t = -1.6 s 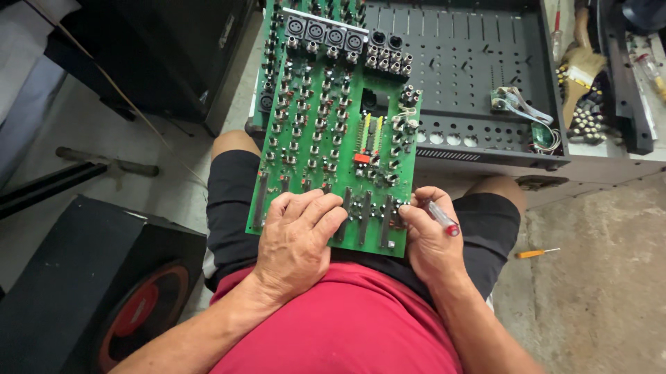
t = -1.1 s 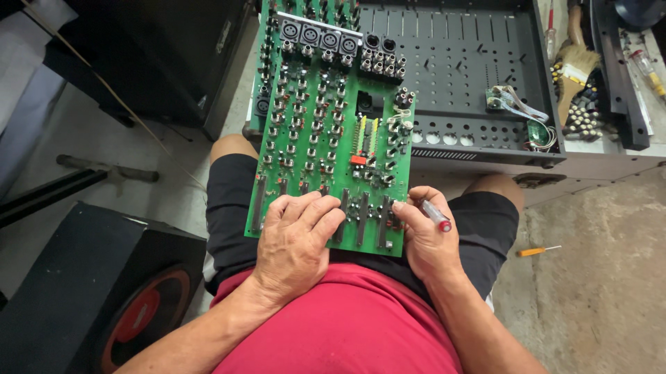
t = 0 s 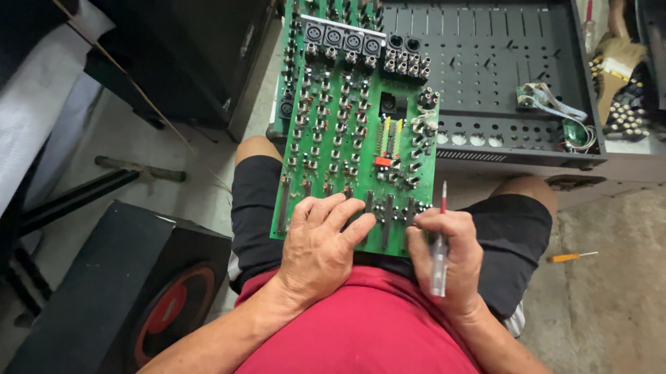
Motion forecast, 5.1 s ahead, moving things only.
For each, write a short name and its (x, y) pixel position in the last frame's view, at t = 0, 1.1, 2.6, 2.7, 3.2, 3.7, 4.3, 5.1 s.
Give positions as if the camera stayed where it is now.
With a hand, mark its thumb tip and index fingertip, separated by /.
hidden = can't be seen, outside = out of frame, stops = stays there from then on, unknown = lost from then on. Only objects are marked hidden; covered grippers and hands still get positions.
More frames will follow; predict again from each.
red screwdriver with clear handle: (440, 244) (407, 245) (423, 249) (416, 256) (406, 253) (404, 251) (417, 248) (441, 220)
left hand: (351, 236)/(371, 216) (352, 233)/(367, 199) (350, 236)/(367, 213) (350, 238)/(366, 216) (354, 237)/(366, 218) (355, 236)/(367, 218) (356, 235)/(367, 218) (351, 236)/(371, 214)
right hand: (411, 231)/(426, 222) (389, 236)/(391, 223) (401, 238)/(407, 226) (396, 241)/(400, 231) (390, 249)/(388, 229) (389, 250)/(384, 228) (396, 245)/(400, 226) (407, 220)/(435, 197)

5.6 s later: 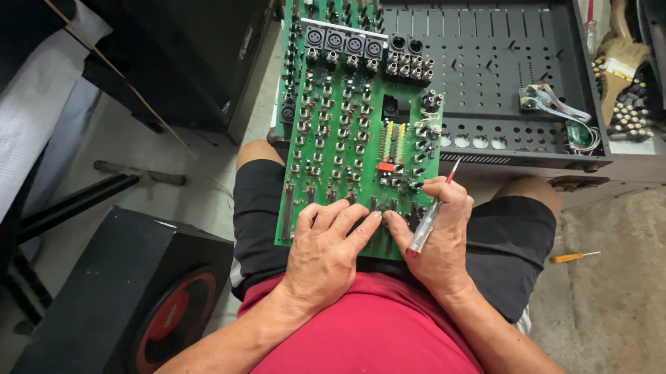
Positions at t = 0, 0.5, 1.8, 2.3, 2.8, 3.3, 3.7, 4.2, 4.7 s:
red screwdriver with clear handle: (431, 215) (432, 212) (433, 212) (432, 212) (440, 212) (439, 223) (439, 219) (441, 220) (480, 238)
right hand: (391, 216)/(428, 187) (392, 215)/(428, 188) (393, 216)/(428, 188) (392, 214)/(429, 189) (399, 213)/(432, 188) (396, 226)/(433, 196) (396, 224)/(433, 193) (400, 221)/(434, 195) (460, 219)/(460, 200)

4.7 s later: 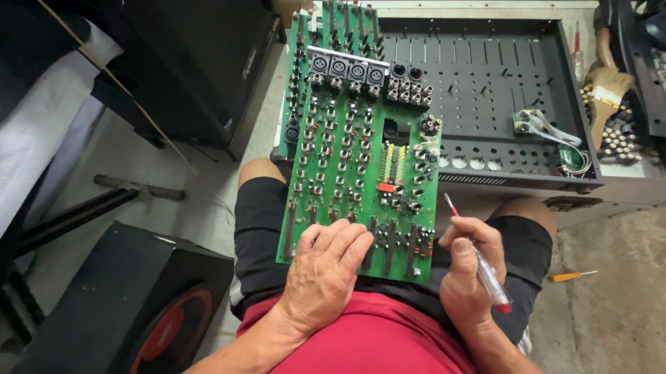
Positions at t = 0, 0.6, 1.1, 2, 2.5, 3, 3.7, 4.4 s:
red screwdriver with clear handle: (480, 260) (442, 271) (429, 262) (463, 249) (473, 208) (482, 208) (475, 211) (473, 220)
left hand: (355, 261)/(369, 234) (357, 265)/(375, 244) (361, 267)/(377, 244) (359, 267)/(377, 244) (369, 272)/(384, 245) (377, 274)/(388, 245) (377, 274)/(388, 245) (369, 273)/(384, 246)
right hand: (460, 240)/(460, 222) (413, 253)/(421, 248) (409, 247)/(418, 235) (433, 239)/(439, 227) (448, 203)/(444, 206) (458, 202)/(453, 205) (444, 206)/(441, 210) (442, 211)/(439, 214)

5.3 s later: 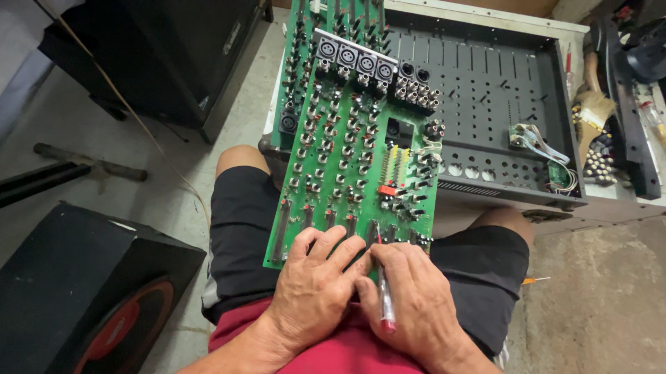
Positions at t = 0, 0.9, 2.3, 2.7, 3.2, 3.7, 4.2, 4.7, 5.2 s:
red screwdriver with clear handle: (384, 283) (374, 277) (374, 277) (371, 276) (358, 271) (357, 275) (371, 271) (473, 240) (477, 217)
left hand: (360, 279)/(367, 250) (356, 277)/(367, 250) (352, 277)/(364, 249) (349, 277)/(355, 259) (344, 273)/(349, 254) (344, 274)/(355, 247) (348, 274)/(363, 251) (356, 276)/(373, 247) (367, 282)/(374, 257)
right hand: (362, 280)/(377, 250) (350, 280)/(370, 244) (354, 272)/(371, 241) (351, 266)/(368, 243) (349, 261)/(363, 251) (358, 264)/(363, 257) (357, 254)/(370, 241) (451, 231)/(449, 223) (462, 208)/(459, 211)

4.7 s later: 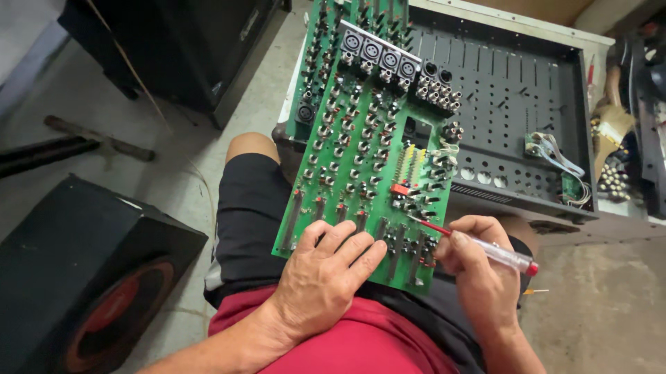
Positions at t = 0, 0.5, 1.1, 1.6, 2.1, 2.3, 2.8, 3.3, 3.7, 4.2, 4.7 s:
red screwdriver with clear handle: (480, 246) (488, 224) (480, 224) (475, 223) (488, 229) (497, 244) (412, 289) (415, 290) (417, 291) (417, 286) (430, 299)
left hand: (360, 272)/(380, 245) (372, 280)/(381, 255) (370, 278)/(378, 255) (369, 278)/(377, 255) (361, 274)/(375, 252) (355, 271)/(371, 248) (350, 268)/(355, 222) (344, 281)/(314, 212) (342, 278)/(306, 205) (321, 268)/(297, 223) (345, 262)/(359, 248)
right hand: (459, 236)/(457, 227) (471, 213)/(468, 216) (464, 213)/(462, 220) (458, 217)/(456, 217) (480, 220)/(475, 219) (480, 232)/(480, 219) (389, 292)/(403, 277) (387, 290)/(406, 275) (389, 291)/(408, 277) (386, 289)/(409, 273) (403, 298)/(423, 267)

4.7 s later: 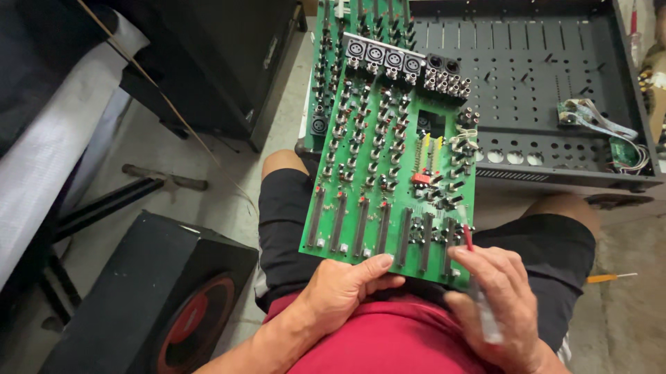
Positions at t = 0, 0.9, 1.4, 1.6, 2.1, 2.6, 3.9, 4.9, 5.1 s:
green mixer circuit board with yellow LEDs: (393, 161) (395, 161) (395, 163) (394, 162) (395, 162) (396, 159) (378, 169) (395, 154) (394, 150)
red screwdriver with clear handle: (479, 288) (450, 185) (408, 197) (404, 196) (463, 190) (504, 224) (491, 119) stops
wooden paintbrush: outside outside outside outside outside outside outside (585, 132) (447, 274)
left hand: (384, 258)/(397, 243) (393, 269)/(402, 264) (397, 270)/(405, 266) (396, 269)/(404, 263) (396, 273)/(406, 269) (391, 277)/(400, 280) (390, 261)/(396, 248) (389, 255)/(401, 254) (370, 242)/(400, 251)
right hand: (448, 289)/(462, 253) (425, 204)/(428, 206) (389, 216)/(396, 210) (386, 217)/(395, 211) (442, 200)/(436, 203) (466, 226)/(471, 209) (645, 91)/outside (641, 180)/(631, 139) (515, 301)/(484, 268)

